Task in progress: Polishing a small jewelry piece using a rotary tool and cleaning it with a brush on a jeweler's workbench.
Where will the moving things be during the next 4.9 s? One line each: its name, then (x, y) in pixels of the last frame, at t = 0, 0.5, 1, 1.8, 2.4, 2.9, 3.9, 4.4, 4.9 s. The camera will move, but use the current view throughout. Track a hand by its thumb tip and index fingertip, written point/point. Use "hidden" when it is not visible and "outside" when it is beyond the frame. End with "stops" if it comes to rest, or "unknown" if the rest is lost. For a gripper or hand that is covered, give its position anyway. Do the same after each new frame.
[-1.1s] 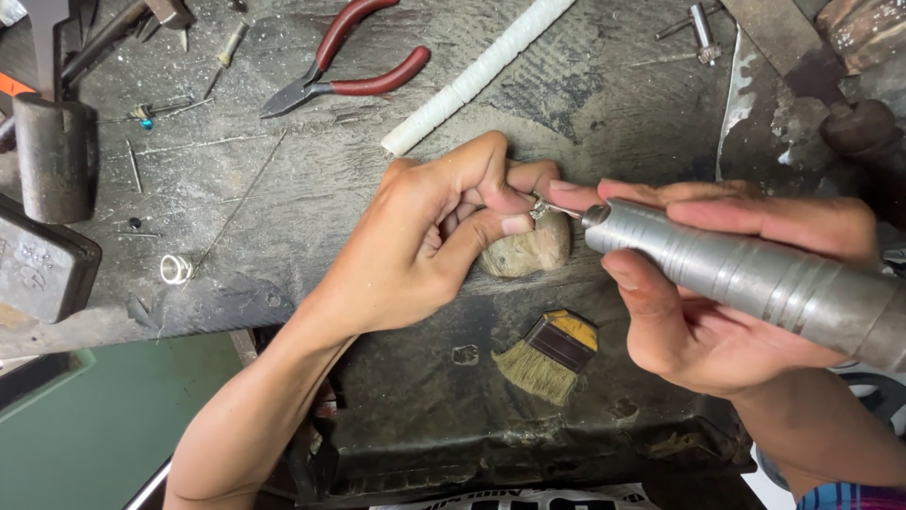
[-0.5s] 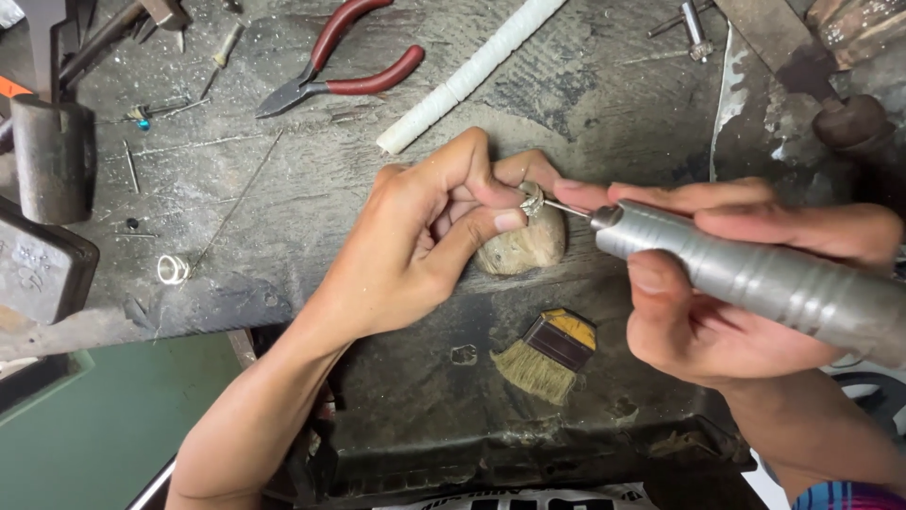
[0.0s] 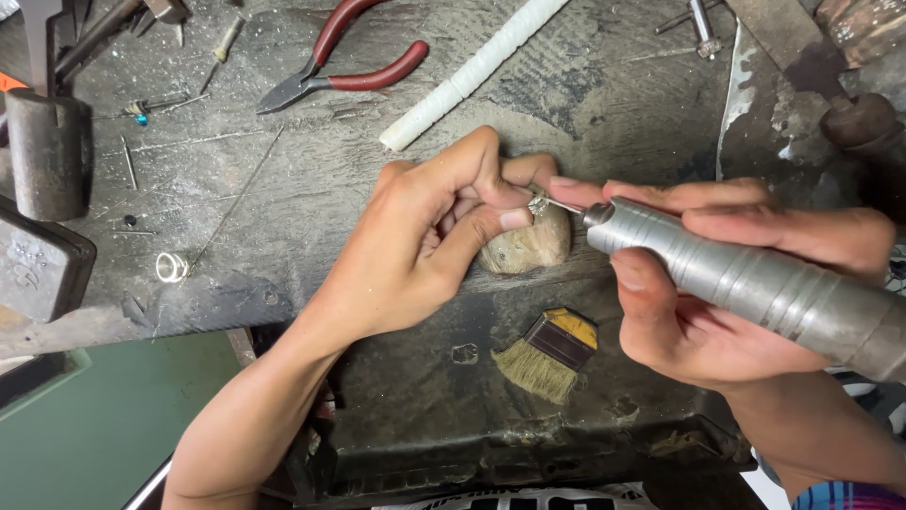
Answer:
silver rotary tool handpiece: (750, 280) (746, 284) (742, 275) (751, 272) (748, 276) (757, 278) (763, 54) (770, 271) (765, 274)
right hand: (615, 250)/(681, 225) (598, 239)/(661, 212) (603, 232)/(702, 196) (613, 238)/(671, 220) (601, 238)/(686, 210) (602, 236)/(684, 193) (634, 36)/outside (652, 251)/(722, 204) (638, 241)/(702, 202)

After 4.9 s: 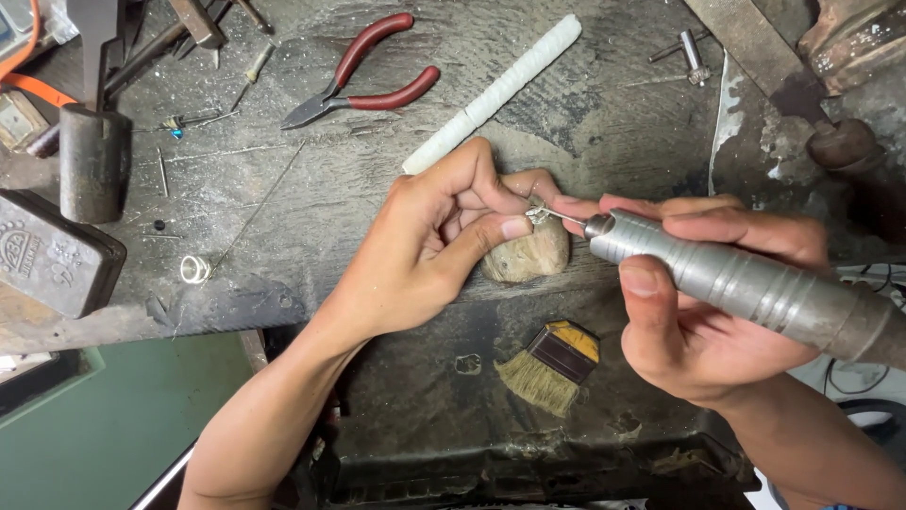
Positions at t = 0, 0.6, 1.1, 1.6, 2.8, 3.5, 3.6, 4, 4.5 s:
silver rotary tool handpiece: (747, 285) (734, 300) (725, 285) (732, 284) (763, 288) (747, 249) (751, 243) (747, 233) (755, 248)
left hand: (531, 219)/(491, 226) (531, 216)/(489, 229) (520, 222)/(484, 229) (528, 221)/(488, 231) (527, 222)/(509, 210) (538, 241)/(502, 216) (538, 244)/(510, 221) (539, 241)/(517, 218) (521, 216)/(527, 209)
right hand: (630, 252)/(689, 217) (599, 259)/(658, 225) (592, 255)/(634, 207) (592, 252)/(634, 203) (638, 260)/(689, 215) (666, 240)/(683, 197) (674, 234)/(689, 192) (668, 224)/(684, 188) (666, 231)/(682, 194)

